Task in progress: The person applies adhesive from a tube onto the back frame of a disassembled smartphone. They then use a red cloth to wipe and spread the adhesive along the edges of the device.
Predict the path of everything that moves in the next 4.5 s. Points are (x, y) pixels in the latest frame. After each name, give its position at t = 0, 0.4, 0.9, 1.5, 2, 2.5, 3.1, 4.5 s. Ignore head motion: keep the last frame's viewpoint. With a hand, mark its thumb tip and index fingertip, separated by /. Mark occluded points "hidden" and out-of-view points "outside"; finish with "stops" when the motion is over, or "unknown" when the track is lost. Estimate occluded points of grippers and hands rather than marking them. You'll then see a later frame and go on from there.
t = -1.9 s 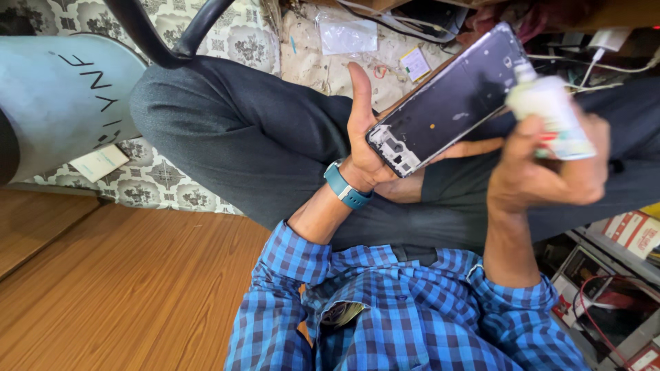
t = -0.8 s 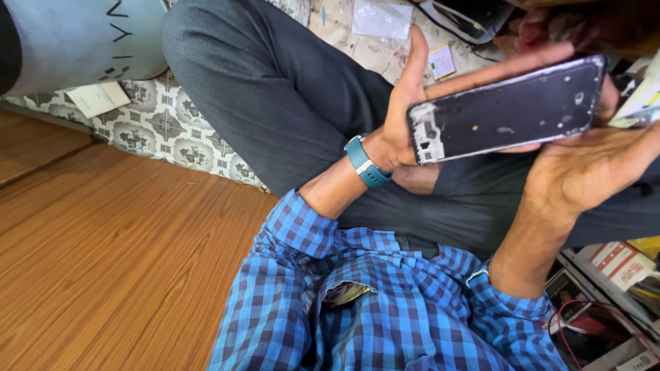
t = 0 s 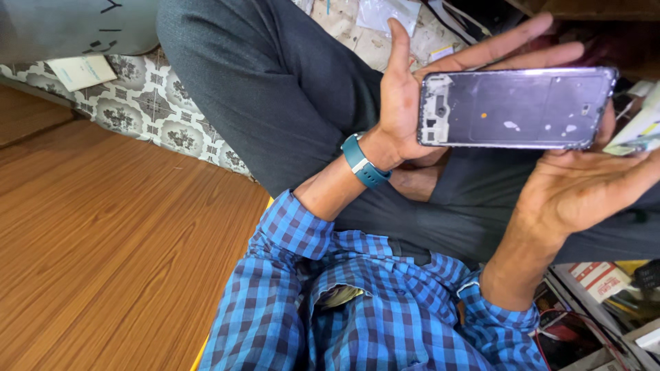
disassembled black smartphone: (515, 108) (515, 114) (518, 111) (524, 126) (528, 118) (505, 71) (494, 67) (532, 93)
white adhesive tube: (639, 124) (638, 144) (642, 136) outside (650, 116) (638, 109) (645, 114) (628, 117)
left hand: (381, 13)/(552, 24) (382, 5)/(550, 31) outside/(556, 37) (458, 58)/(536, 94) (491, 91)/(550, 62) (466, 39)/(557, 20) (463, 30)/(536, 9) (504, 66)/(580, 32)
right hand: outside/(657, 106) outside/(644, 121) outside outside outside/(648, 106) outside/(624, 112) outside/(624, 114) (658, 146)/(614, 117)

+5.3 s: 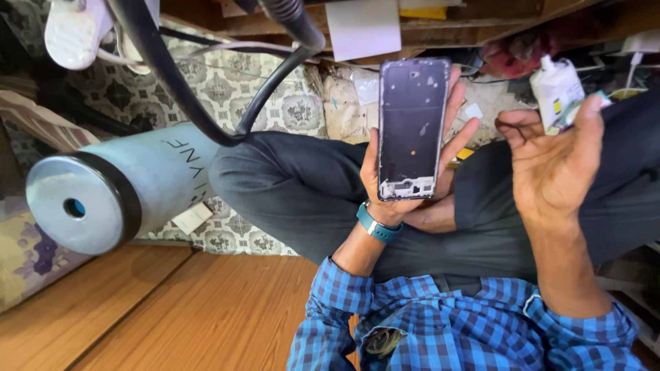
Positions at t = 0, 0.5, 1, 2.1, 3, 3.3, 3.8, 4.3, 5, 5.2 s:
disassembled black smartphone: (411, 130) (413, 123) (405, 118) (420, 101) (427, 109) (466, 138) (458, 128) (437, 114) (427, 121) (415, 124)
white adhesive tube: (557, 95) (564, 88) outside hidden hidden hidden hidden hidden hidden hidden
red cloth: (516, 54) (516, 54) (516, 54) (528, 59) (591, 75) (578, 133) (563, 95) (511, 82) (502, 84) (484, 87)
clear spray bottle: hidden hidden hidden hidden hidden hidden hidden hidden (626, 137) (565, 154)
left hand: (368, 127)/(428, 71) (365, 119)/(425, 69) (365, 121)/(403, 76) (337, 108)/(413, 72) (377, 129)/(429, 86) (403, 146)/(488, 102) (392, 138)/(490, 77) (376, 132)/(436, 78) (365, 131)/(462, 95) (354, 134)/(444, 83)
right hand: (599, 109)/(546, 100) (605, 106)/(553, 94) outside (524, 31)/(532, 13) (651, 62)/(654, 71) (597, 93)/(578, 90) (591, 30)/(596, 24) (647, 15)/outside outside (601, 162)/outside

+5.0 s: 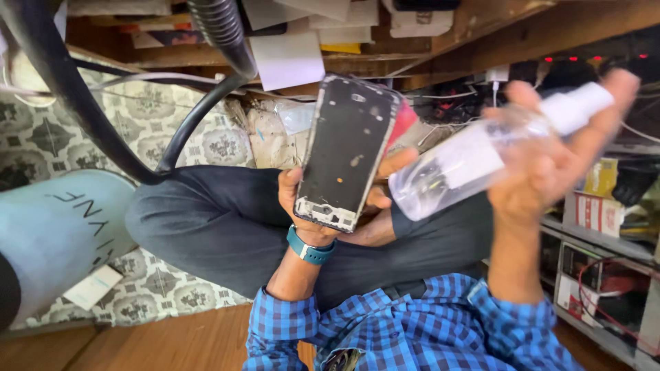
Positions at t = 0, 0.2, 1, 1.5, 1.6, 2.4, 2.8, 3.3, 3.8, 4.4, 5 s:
disassembled black smartphone: (348, 153) (337, 156) (354, 157) (353, 157) (349, 156) (351, 148) (363, 152) (369, 144) (343, 137) (353, 137) (355, 136)
red cloth: (402, 118) (388, 123) (406, 128) (405, 127) (401, 123) (400, 122) (413, 133) (467, 140) (370, 173) (348, 166) (343, 183)
clear spray bottle: (490, 155) (453, 171) (419, 162) (427, 166) (436, 150) hidden hidden hidden hidden hidden hidden
left hand: (294, 166)/(372, 129) (284, 169)/(356, 120) (255, 164)/(359, 118) (252, 162)/(366, 114) (251, 163)/(366, 117) (258, 151)/(368, 121) (264, 146)/(376, 124) (276, 140)/(375, 119) (267, 142)/(345, 103) (281, 143)/(358, 121) (278, 142)/(363, 119)
right hand: (511, 164)/(576, 102) (476, 175)/(518, 84) (394, 164)/(426, 135) (402, 166)/(446, 124) (426, 154)/(464, 106) (500, 71)/(510, 51) (427, 140)/(427, 117) (483, 146)/(479, 140) (375, 190)/(377, 182) (360, 185)/(341, 177) (360, 197)/(338, 188)

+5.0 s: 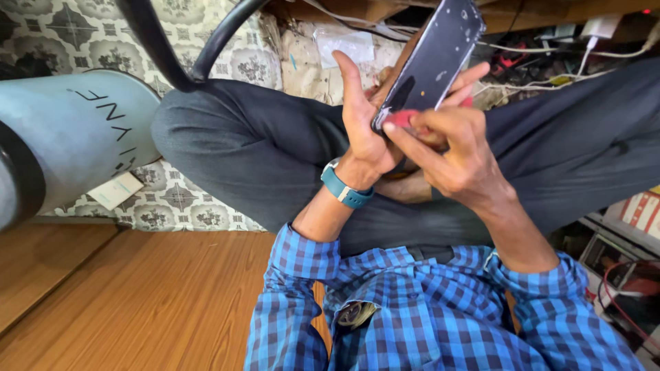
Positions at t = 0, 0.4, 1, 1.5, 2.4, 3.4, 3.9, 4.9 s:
disassembled black smartphone: (431, 64) (432, 66) (437, 70) (437, 70) (436, 68) (434, 69) (438, 70) (440, 75)
red cloth: (407, 121) (410, 117) (416, 109) (412, 118) (417, 122) (418, 111) (411, 119) (422, 110)
left hand: (333, 59)/(446, 41) (332, 61)/(449, 41) (334, 63)/(450, 55) (335, 61)/(446, 43) (338, 61)/(445, 39) (338, 59)/(448, 41) (340, 55)/(448, 44) (340, 59)/(452, 50)
right hand: (417, 144)/(397, 127) (420, 143)/(399, 129) (418, 140)/(399, 122) (421, 141)/(403, 127) (418, 139)/(406, 126) (419, 139)/(407, 121) (419, 144)/(403, 123) (428, 128)/(413, 110)

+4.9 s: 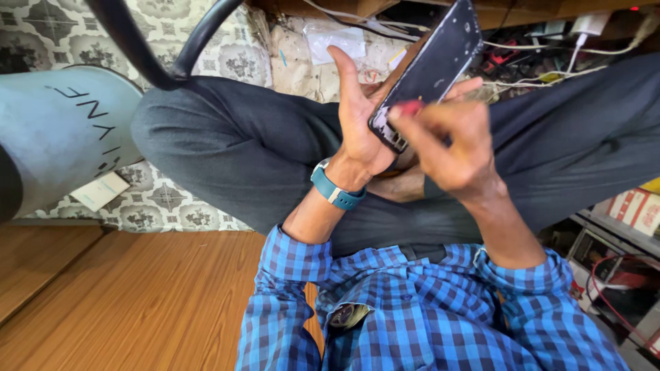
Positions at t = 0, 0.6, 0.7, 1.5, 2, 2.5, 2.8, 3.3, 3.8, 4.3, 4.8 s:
disassembled black smartphone: (427, 72) (423, 68) (419, 68) (424, 68) (425, 70) (423, 69) (423, 66) (419, 62) (426, 66) stops
red cloth: (409, 108) (408, 103) (399, 106) (404, 104) (445, 62) (427, 79) (402, 105) (401, 106) (402, 110) (410, 94) (412, 95)
left hand: (324, 55)/(438, 46) (321, 57)/(428, 46) (318, 55)/(428, 49) (316, 54)/(433, 59) (322, 56)/(424, 49) (316, 54)/(433, 47) (318, 54)/(440, 55) (314, 54)/(435, 37) (317, 50)/(441, 44) (322, 56)/(425, 54) (318, 52)/(439, 49)
right hand: (416, 127)/(399, 109) (404, 113)/(398, 104) (398, 117)/(395, 106) (417, 113)/(402, 92) (445, 95)/(430, 68) (423, 114)/(402, 95) (417, 123)/(393, 104) (411, 137)/(387, 117) (408, 140)/(387, 122) (412, 118)/(394, 103) (419, 121)/(397, 107)

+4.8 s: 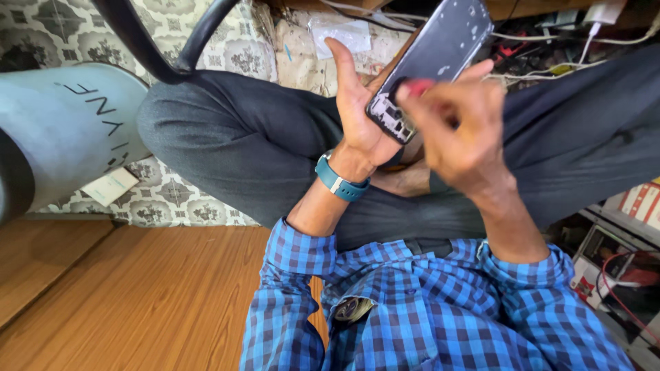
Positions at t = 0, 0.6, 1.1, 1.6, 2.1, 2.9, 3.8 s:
disassembled black smartphone: (431, 64) (432, 65) (432, 65) (413, 49) (421, 50) (435, 53) (397, 43)
red cloth: (418, 89) (425, 85) (482, 78) (523, 119) (451, 83) (435, 84) (471, 127)
left hand: (323, 45)/(446, 42) (322, 45)/(442, 40) (321, 45)/(438, 42) (282, 49)/(429, 1) (296, 51)/(432, 3) (316, 48)/(448, 30) (331, 42)/outside
right hand: (425, 115)/(403, 101) (414, 112)/(399, 97) (482, 85)/(472, 57) (563, 132)/(568, 114) (454, 89)/(464, 77) (419, 105)/(404, 88) (486, 120)/(493, 118)

